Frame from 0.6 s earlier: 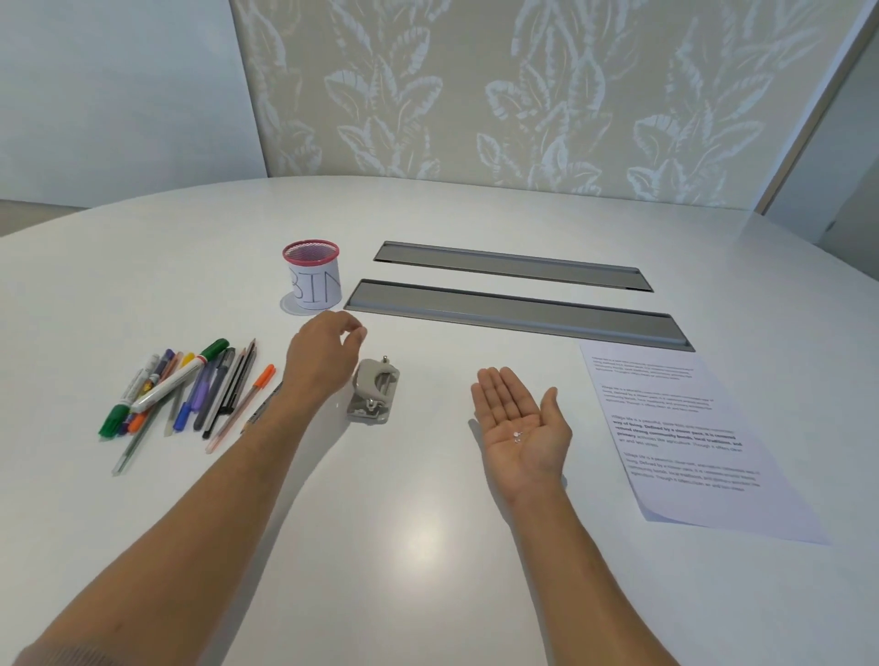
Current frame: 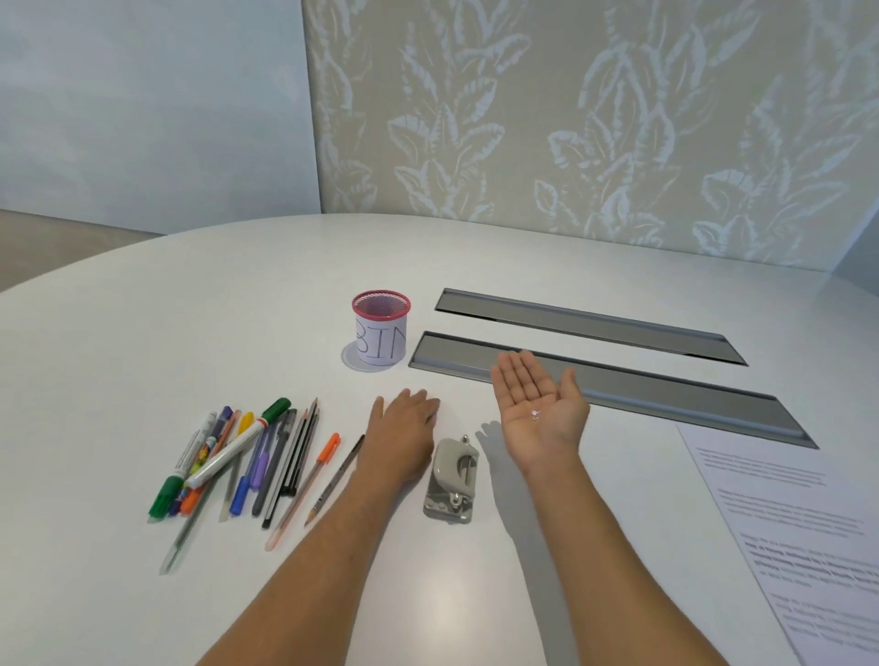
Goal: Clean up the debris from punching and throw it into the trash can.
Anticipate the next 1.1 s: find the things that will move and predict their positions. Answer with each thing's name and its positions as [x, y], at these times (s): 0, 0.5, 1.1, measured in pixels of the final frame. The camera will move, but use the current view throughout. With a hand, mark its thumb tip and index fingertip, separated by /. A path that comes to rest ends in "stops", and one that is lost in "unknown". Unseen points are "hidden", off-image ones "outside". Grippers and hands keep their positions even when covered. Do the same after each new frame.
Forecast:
right hand: [557, 361]/[509, 354] [473, 273]/[436, 279] [393, 219]/[388, 229]

